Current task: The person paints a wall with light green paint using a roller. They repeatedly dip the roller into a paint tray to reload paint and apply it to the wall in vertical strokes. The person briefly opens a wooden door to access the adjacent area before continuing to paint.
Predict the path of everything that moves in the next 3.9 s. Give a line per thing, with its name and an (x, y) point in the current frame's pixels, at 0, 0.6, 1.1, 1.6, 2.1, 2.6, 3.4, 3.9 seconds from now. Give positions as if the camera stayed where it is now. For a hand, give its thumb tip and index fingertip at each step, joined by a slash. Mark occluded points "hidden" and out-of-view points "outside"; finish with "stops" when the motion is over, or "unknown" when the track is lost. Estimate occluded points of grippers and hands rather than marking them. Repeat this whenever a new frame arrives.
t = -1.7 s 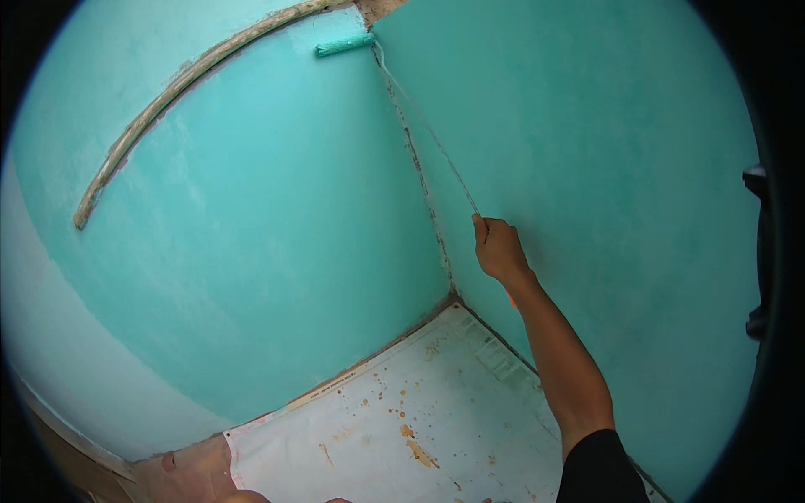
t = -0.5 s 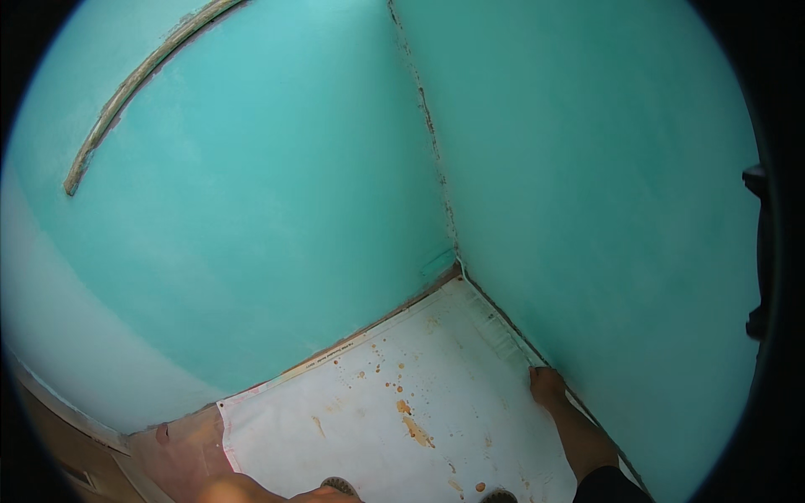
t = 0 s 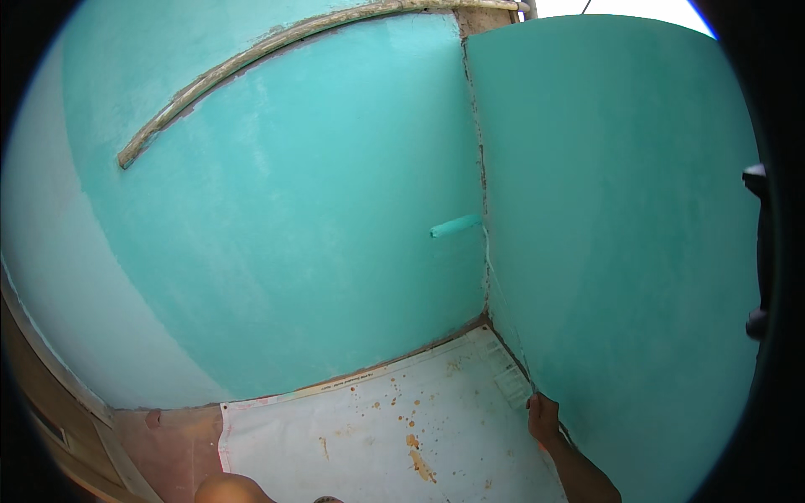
long paint roller with orange handle: (502, 308) (484, 223) (478, 135) (485, 164) (490, 309) (497, 368) (495, 368) (491, 293)
right hand: (533, 396)/(528, 406) (516, 337)/(513, 304) (514, 247)/(506, 205) (521, 277)/(514, 234) (521, 401)/(520, 372) (527, 436)/(524, 409) (527, 437)/(523, 415) (528, 386)/(524, 360)

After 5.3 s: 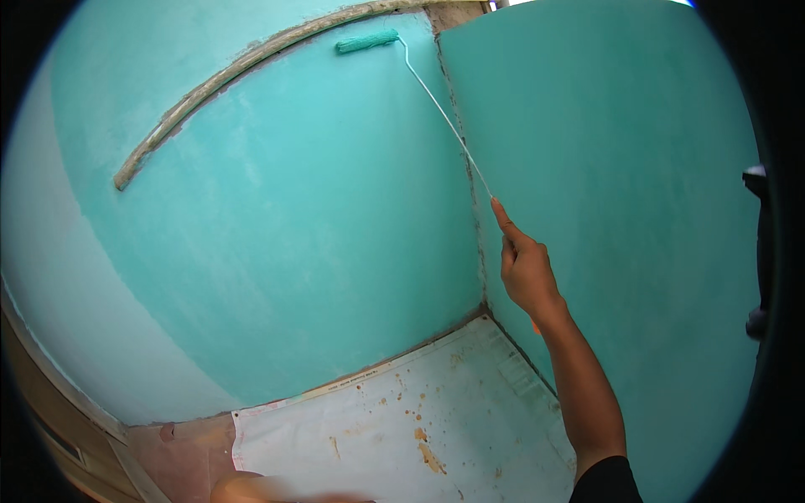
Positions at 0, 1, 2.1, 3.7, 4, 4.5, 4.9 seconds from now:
long paint roller with orange handle: (459, 138) (508, 337) (503, 351) (430, 164) (357, 210) (314, 207) (364, 301)
right hand: (510, 247)/(497, 203) (547, 406)/(538, 381) (547, 416)/(538, 395) (473, 281)/(462, 270) (392, 324)/(393, 349) (346, 311)/(351, 338) (397, 393)/(401, 411)

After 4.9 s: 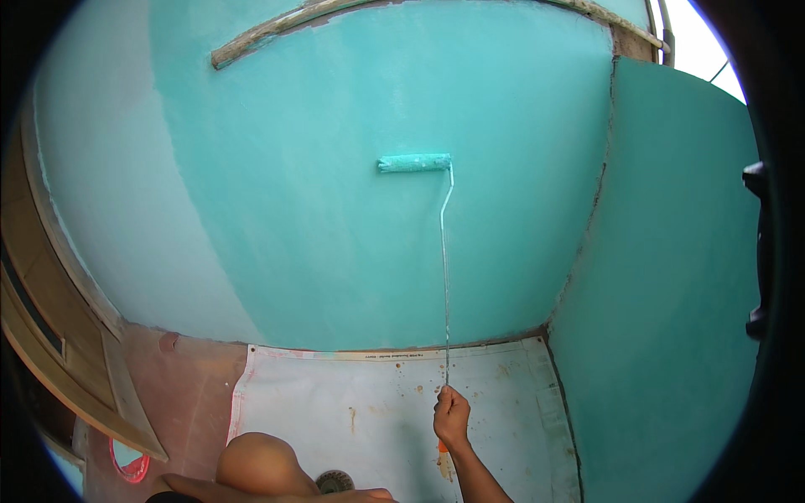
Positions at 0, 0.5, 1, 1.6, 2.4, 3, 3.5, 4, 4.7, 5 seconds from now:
long paint roller with orange handle: (447, 283) (427, 387) (423, 410) (421, 420) (417, 372) (413, 240) (325, 244) (321, 217) (334, 363) (336, 402)
left hand: outside outside outside outside outside (327, 497)/(311, 497) (315, 424)/(318, 405) (285, 375)/(307, 362) (319, 444)/(328, 461) (324, 467)/(327, 483)
right hand: (444, 388)/(439, 407) (426, 462)/(420, 476) (420, 477)/(413, 488) (419, 483)/(413, 495) (411, 462)/(406, 472) (409, 366)/(407, 387) (327, 393)/(326, 417) (299, 347)/(294, 374) (318, 449)/(308, 460) (319, 474)/(315, 477)

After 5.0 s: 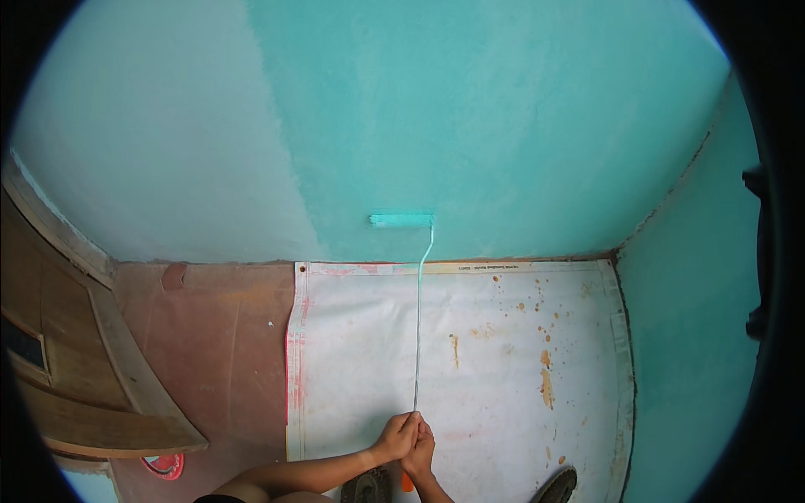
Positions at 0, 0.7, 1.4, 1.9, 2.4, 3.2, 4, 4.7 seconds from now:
long paint roller with orange handle: (419, 327) (415, 340) (455, 175) (469, 32) (400, 134) (388, 315) (383, 347) (389, 351)
left hand: (416, 413)/(420, 432) (412, 419)/(413, 437) (435, 330)/(433, 358) (461, 240)/(455, 293) (390, 296)/(391, 333) (387, 408)/(392, 431) (388, 421)/(392, 442) (393, 420)/(398, 441)
right hand: (410, 422)/(400, 425) (392, 437)/(392, 437) (415, 347)/(404, 346) (416, 279)/(410, 300) (367, 322)/(358, 329) (372, 429)/(370, 428) (372, 440)/(373, 436) (376, 441)/(377, 439)

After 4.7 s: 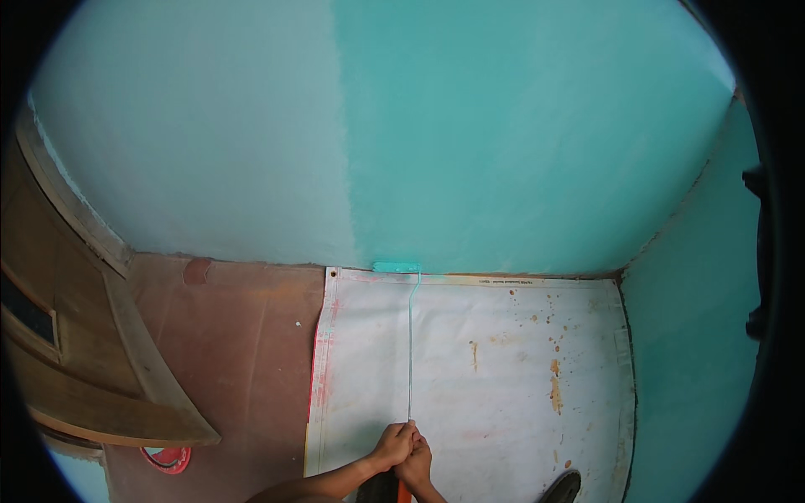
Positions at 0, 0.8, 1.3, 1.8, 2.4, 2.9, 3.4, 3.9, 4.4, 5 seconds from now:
long paint roller with orange handle: (410, 356) (405, 339) (399, 348) (414, 230) (454, 11) (413, 246) (410, 333) (407, 352) (553, 138) (479, 258)
left hand: (411, 422)/(415, 442) (403, 419)/(405, 440) (399, 420)/(404, 440) (402, 352)/(401, 380) (450, 113)/(451, 170) (418, 356)/(418, 382) (414, 410)/(416, 432) (407, 417)/(410, 432) (543, 273)/(531, 307) (486, 362)/(480, 386)
right hand: (393, 442)/(393, 440) (386, 437)/(385, 433) (389, 435)/(385, 434) (390, 373)/(385, 366) (412, 170)/(407, 195) (406, 372)/(397, 376) (407, 425)/(398, 430) (407, 424)/(399, 425) (504, 302)/(497, 315) (475, 377)/(460, 381)

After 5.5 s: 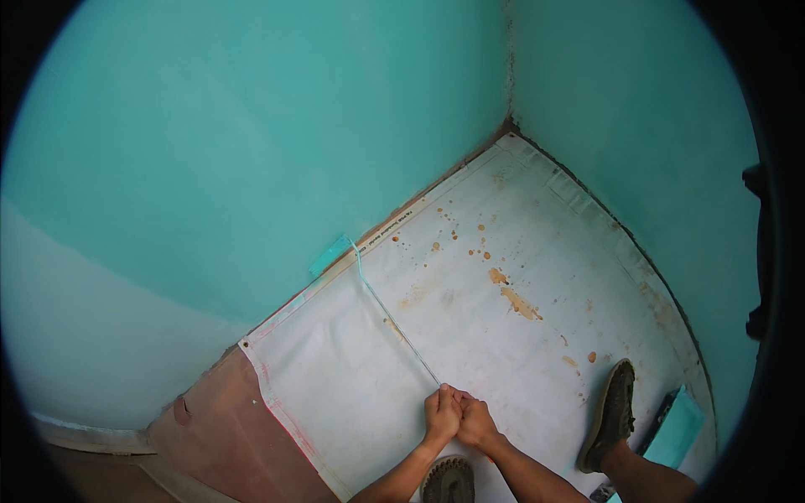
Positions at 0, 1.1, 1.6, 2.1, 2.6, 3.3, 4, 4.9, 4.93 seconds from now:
long paint roller with orange handle: (394, 326) (385, 313) (353, 329) (367, 342) (356, 354) (339, 360) (328, 365) (389, 327) (393, 332)
left hand: (442, 383)/(457, 402) (444, 380)/(459, 400) (412, 402)/(431, 420) (416, 407)/(433, 427) (408, 418)/(428, 435) (390, 425)/(408, 442) (381, 431)/(402, 447) (433, 394)/(450, 415) (436, 394)/(452, 415)
right hand: (446, 401)/(444, 408) (447, 398)/(444, 410) (419, 419)/(419, 430) (421, 425)/(423, 436) (414, 435)/(416, 444) (395, 443)/(398, 450) (386, 448)/(390, 455) (438, 415)/(436, 427) (440, 415)/(438, 427)

